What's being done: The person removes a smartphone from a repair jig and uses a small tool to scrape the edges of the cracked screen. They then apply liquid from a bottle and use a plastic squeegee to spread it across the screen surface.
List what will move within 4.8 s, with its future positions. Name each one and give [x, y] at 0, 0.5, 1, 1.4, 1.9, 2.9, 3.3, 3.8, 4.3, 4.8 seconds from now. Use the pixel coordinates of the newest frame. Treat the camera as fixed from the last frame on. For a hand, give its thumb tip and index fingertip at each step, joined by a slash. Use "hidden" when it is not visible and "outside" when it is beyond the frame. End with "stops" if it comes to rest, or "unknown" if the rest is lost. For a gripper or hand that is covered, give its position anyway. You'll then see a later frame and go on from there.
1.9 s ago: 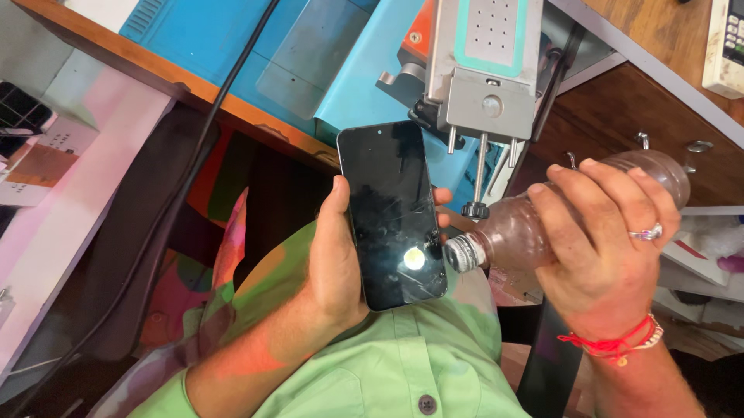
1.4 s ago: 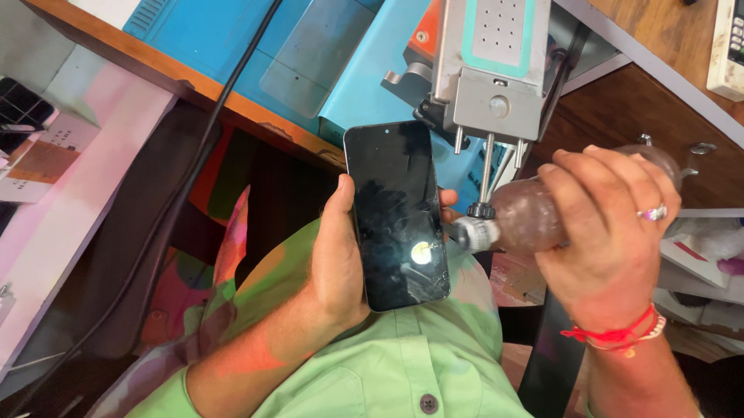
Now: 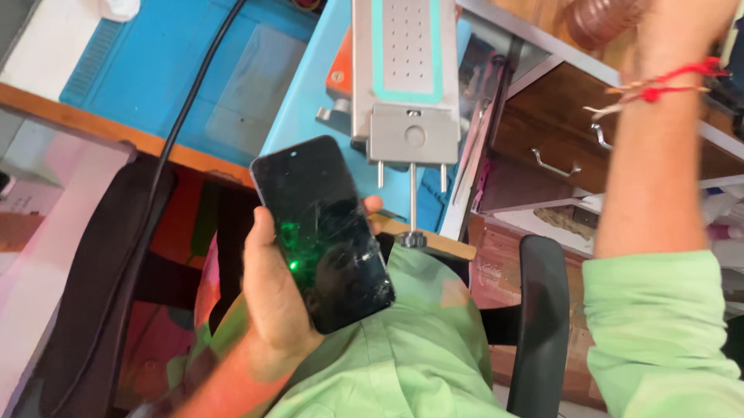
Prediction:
black smartphone with cracked screen: [322, 233] [303, 227] [311, 222] [316, 225] [318, 223] [303, 220] [300, 220] [298, 219] [301, 206] [301, 203]
clear plastic bottle: [607, 14] [591, 8] [574, 2] outside hidden hidden hidden hidden hidden hidden
small metal razor blade: hidden hidden hidden [529, 24] [552, 97] [415, 249] [388, 256] [382, 256] [377, 239] [375, 235]
left hand: [255, 203]/[346, 187] [230, 197]/[319, 173] [247, 192]/[328, 169] [252, 192]/[337, 170] [254, 188]/[343, 173] [224, 202]/[332, 174] [221, 207]/[323, 173] [220, 206]/[320, 173] [232, 195]/[323, 168] [232, 195]/[324, 167]
right hand: outside outside [505, 30]/[504, 15] [541, 53]/[541, 43] [549, 109]/[559, 105] [428, 260]/[432, 239] [398, 270]/[404, 245] [390, 265]/[395, 247] [384, 247]/[385, 231] [382, 243]/[383, 230]

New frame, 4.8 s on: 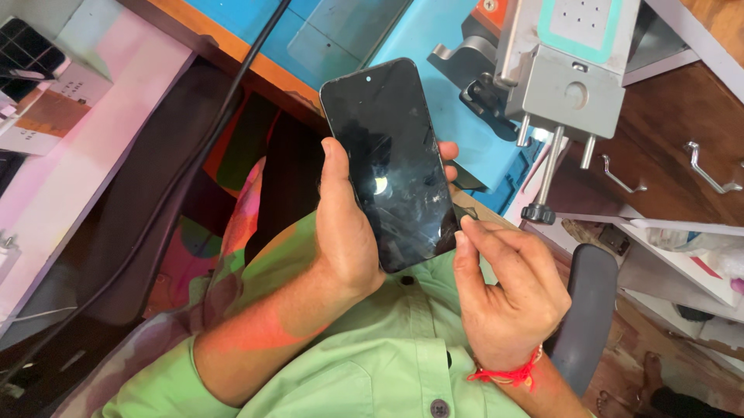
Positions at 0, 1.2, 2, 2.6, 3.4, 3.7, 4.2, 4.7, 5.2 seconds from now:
small metal razor blade: [460, 222] [455, 208] [457, 211] [462, 222] [459, 219] [455, 203] [464, 239] [462, 232] [471, 232]
left hand: [321, 135]/[426, 131] [323, 138]/[429, 138] [330, 139]/[432, 137] [335, 144]/[436, 141] [332, 140]/[432, 140] [332, 140]/[434, 143] [334, 138]/[435, 138] [331, 136]/[430, 137] [332, 132]/[431, 131]
right hand: [464, 233]/[473, 219] [459, 220]/[466, 203] [462, 222]/[468, 205] [467, 237]/[473, 220] [462, 232]/[469, 218] [460, 217]/[466, 200] [469, 248]/[473, 232] [466, 242]/[473, 229] [476, 246]/[488, 228]

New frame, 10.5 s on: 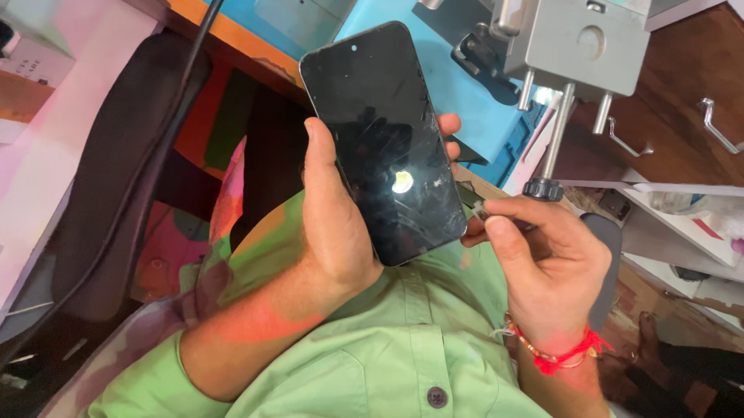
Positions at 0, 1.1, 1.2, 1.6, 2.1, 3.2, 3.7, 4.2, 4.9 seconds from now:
small metal razor blade: [480, 210] [463, 210] [462, 208] [463, 209] [462, 209] [460, 211] [456, 211] [474, 217] hidden
left hand: [305, 114]/[425, 102] [309, 112]/[427, 104] [310, 113]/[427, 104] [309, 110]/[427, 105] [310, 110]/[426, 103] [308, 109]/[426, 106] [307, 108]/[427, 106] [313, 106]/[431, 106] [315, 100]/[429, 98]
right hand: [493, 222]/[491, 205] [479, 217]/[475, 202] [478, 213]/[473, 200] [480, 214]/[480, 198] [480, 214]/[476, 201] [477, 214]/[468, 204] [475, 213]/[465, 204] [488, 217]/[486, 191] [537, 144]/[531, 122]

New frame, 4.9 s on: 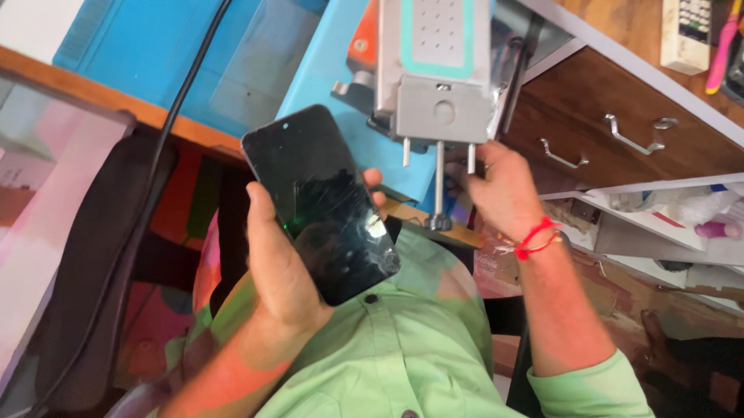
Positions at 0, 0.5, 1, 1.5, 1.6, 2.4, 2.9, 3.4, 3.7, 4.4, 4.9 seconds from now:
black smartphone with cracked screen: [321, 204] [320, 208] [224, 167] [151, 169] [127, 162] outside outside [13, 162] [4, 146] [318, 247] [356, 269]
clear plastic sheet: [265, 67] [265, 67] [265, 67] [265, 67] [265, 67] [282, 64] [282, 52] [283, 40] [242, 244] [481, 278] [650, 302]
left hand: [245, 181]/[345, 160] [241, 182]/[336, 154] [127, 150]/[218, 95] [29, 154]/[132, 93] outside/[102, 85] outside outside outside outside [236, 198]/[359, 179] [286, 208]/[402, 212]
right hand: [462, 172]/[453, 155] [558, 125]/[552, 112] [498, 156]/[516, 145] [522, 176]/[530, 168] [470, 229]/[479, 219] [225, 102]/[231, 80] [225, 117]/[208, 67] [226, 90]/[227, 83] [305, 255]/[289, 234] [473, 339]/[463, 322] [525, 263]/[523, 241]

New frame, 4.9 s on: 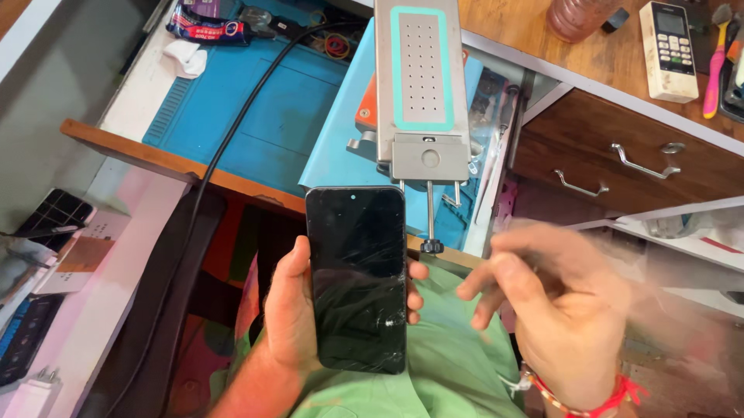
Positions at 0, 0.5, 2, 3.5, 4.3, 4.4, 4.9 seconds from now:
black smartphone with cracked screen: [357, 279] [365, 281] [367, 276] [368, 286] [383, 284] stops
clear plastic sheet: [616, 290] [553, 267] [441, 302] [438, 280] [516, 192] [520, 167] [515, 150]
left hand: [297, 229]/[396, 229] [305, 229]/[402, 230] [305, 236]/[404, 231] [310, 247]/[416, 242] [324, 237]/[416, 254] [328, 237]/[419, 256] [331, 234]/[426, 258]
right hand: [503, 264]/[500, 245] [485, 227]/[493, 213] [475, 241]/[494, 225] [450, 232]/[454, 224] [442, 280]/[447, 285] [447, 283]/[451, 288] [461, 278]/[461, 290]

